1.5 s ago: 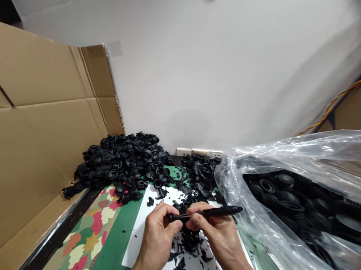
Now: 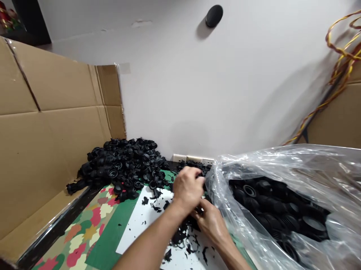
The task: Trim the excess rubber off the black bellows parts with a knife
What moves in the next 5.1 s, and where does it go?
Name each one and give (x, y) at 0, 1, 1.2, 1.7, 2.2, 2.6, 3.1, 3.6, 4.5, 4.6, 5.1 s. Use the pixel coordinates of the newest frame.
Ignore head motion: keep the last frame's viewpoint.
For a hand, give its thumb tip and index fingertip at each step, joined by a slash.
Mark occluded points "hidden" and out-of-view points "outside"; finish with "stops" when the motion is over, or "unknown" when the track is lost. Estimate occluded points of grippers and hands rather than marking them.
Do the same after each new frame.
black-handled trimming knife: hidden (199, 194) (188, 200) (190, 195) (201, 202) (199, 204) (201, 190) (202, 197) (181, 207) (180, 205) (175, 203)
black rubber bellows: hidden (172, 202) (173, 199) (172, 202) (169, 202) (170, 203) (170, 206) (168, 201) (169, 210) stops
left hand: (204, 180)/(208, 174) (171, 200)/(166, 208) (175, 204)/(173, 206) (172, 199)/(170, 212) (171, 200)/(169, 210) (173, 201)/(170, 211) (173, 202)/(172, 212) (167, 196)/(165, 191) (169, 198)/(167, 203) (170, 201)/(167, 201) (175, 211)/(174, 212)
right hand: (191, 205)/(190, 201) (188, 195)/(186, 197) (180, 201)/(181, 196) (183, 198)/(181, 197) (183, 200)/(183, 197) (181, 201)/(182, 200) (192, 188)/(191, 193) (187, 195)/(186, 198) (178, 204)/(176, 210) (177, 203)/(175, 211) (181, 198)/(180, 202)

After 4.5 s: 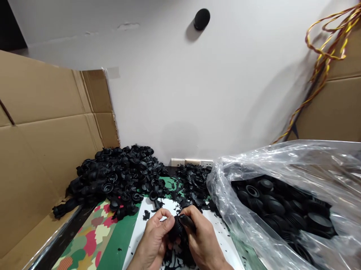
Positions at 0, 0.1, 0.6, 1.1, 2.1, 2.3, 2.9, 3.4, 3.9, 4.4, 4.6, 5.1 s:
black-handled trimming knife: (187, 221) (186, 220) (181, 218) (199, 201) (190, 208) (187, 213) (202, 192) (201, 209) (197, 215) (196, 216) stops
black rubber bellows: (175, 227) (175, 227) (178, 229) (176, 224) (174, 217) (173, 225) (179, 226) (176, 220) stops
left hand: (175, 214)/(172, 219) (176, 217)/(172, 216) (183, 228)/(182, 230) (177, 220)/(176, 214) (180, 222)/(174, 213) (181, 230)/(177, 225) (181, 234)/(180, 230) (175, 216)/(174, 212) (176, 222)/(172, 209) stops
right hand: (184, 218)/(183, 226) (183, 217)/(182, 227) (186, 210)/(187, 216) (194, 201)/(195, 207) (181, 209)/(182, 217) (182, 215)/(184, 222) (199, 197)/(198, 202) (190, 207)/(187, 213) (182, 221)/(180, 218) (182, 224)/(181, 217) stops

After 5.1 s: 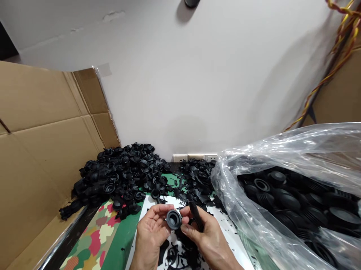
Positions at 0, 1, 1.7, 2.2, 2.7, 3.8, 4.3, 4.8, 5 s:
black-handled trimming knife: (196, 216) (192, 219) (194, 215) (210, 207) (204, 211) (224, 209) (214, 207) (204, 217) (203, 217)
black rubber bellows: (174, 220) (174, 222) (174, 226) (172, 226) (172, 228) (181, 247) (177, 233) (173, 234) (173, 234)
left hand: (177, 222)/(171, 207) (177, 230)/(176, 212) (173, 225)/(174, 216) (172, 227)/(173, 220) (175, 233)/(177, 225) (183, 245)/(185, 238) (179, 238)/(181, 228) (181, 237)/(182, 230) (181, 236)/(181, 231)
right hand: (181, 225)/(180, 217) (178, 225)/(180, 228) (178, 218)/(182, 229) (202, 199)/(191, 206) (187, 215)/(188, 211) (199, 208)/(202, 209) (195, 210)/(197, 208) (185, 225)/(187, 223) (184, 223)/(186, 222)

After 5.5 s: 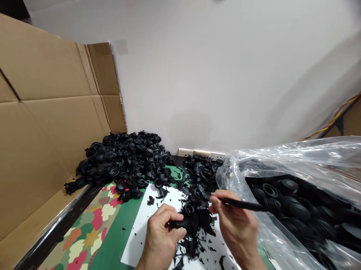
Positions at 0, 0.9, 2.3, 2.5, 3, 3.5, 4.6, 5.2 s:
black-handled trimming knife: (237, 203) (211, 209) (216, 201) (213, 201) (197, 208) (202, 207) (200, 207) (217, 207)
black rubber bellows: (178, 224) (174, 221) (177, 220) (177, 217) (175, 214) (181, 212) (181, 214) (173, 215)
left hand: (182, 230)/(186, 224) (182, 224)/(182, 218) (180, 226)/(181, 217) (181, 225)/(180, 214) (181, 215)/(176, 207) (183, 223)/(182, 203) (186, 220)/(183, 208) (178, 216)/(178, 211)
right hand: (210, 198)/(210, 197) (192, 214)/(191, 212) (201, 201)/(199, 207) (197, 202)/(196, 209) (181, 221)/(182, 221) (186, 212)/(189, 220) (189, 206)/(196, 222) (201, 205)/(193, 198)

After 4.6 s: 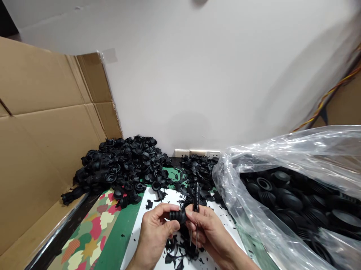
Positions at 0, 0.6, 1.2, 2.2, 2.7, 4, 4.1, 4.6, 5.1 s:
black-handled trimming knife: (196, 208) (210, 206) (207, 210) (206, 208) (204, 211) (210, 198) (210, 199) (211, 202) (207, 205)
black rubber bellows: (178, 217) (170, 218) (170, 218) (172, 221) stops
left hand: (182, 222)/(180, 210) (175, 218)/(175, 214) (175, 218)/(175, 214) (179, 225)/(180, 217) (178, 225)/(180, 220) (179, 229)/(179, 217) stops
right hand: (184, 207)/(193, 223) (194, 206)/(188, 200) (187, 214)/(186, 212) (188, 211)/(187, 209) (186, 217)/(184, 215) (197, 199)/(195, 207) (197, 201)/(194, 206) (195, 202)/(191, 205) (191, 209)/(187, 206)

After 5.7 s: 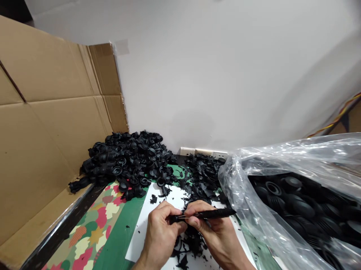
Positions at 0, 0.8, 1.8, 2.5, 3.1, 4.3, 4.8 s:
black-handled trimming knife: (210, 214) (225, 200) (211, 210) (201, 242) (221, 201) (191, 203) (242, 193)
black rubber bellows: (175, 219) (179, 220) (177, 219) (175, 221) (181, 221) (179, 212) (209, 203)
left hand: (187, 220)/(185, 217) (183, 225)/(184, 219) (185, 222)/(183, 222) (187, 225)/(185, 227) (185, 225)/(185, 220) (180, 214)/(178, 209) (173, 188)/(171, 185)
right hand: (190, 216)/(186, 216) (207, 198)/(205, 197) (194, 212)/(190, 211) (190, 218)/(183, 225) (203, 199)/(202, 200) (181, 211)/(188, 219) (224, 203)/(232, 209)

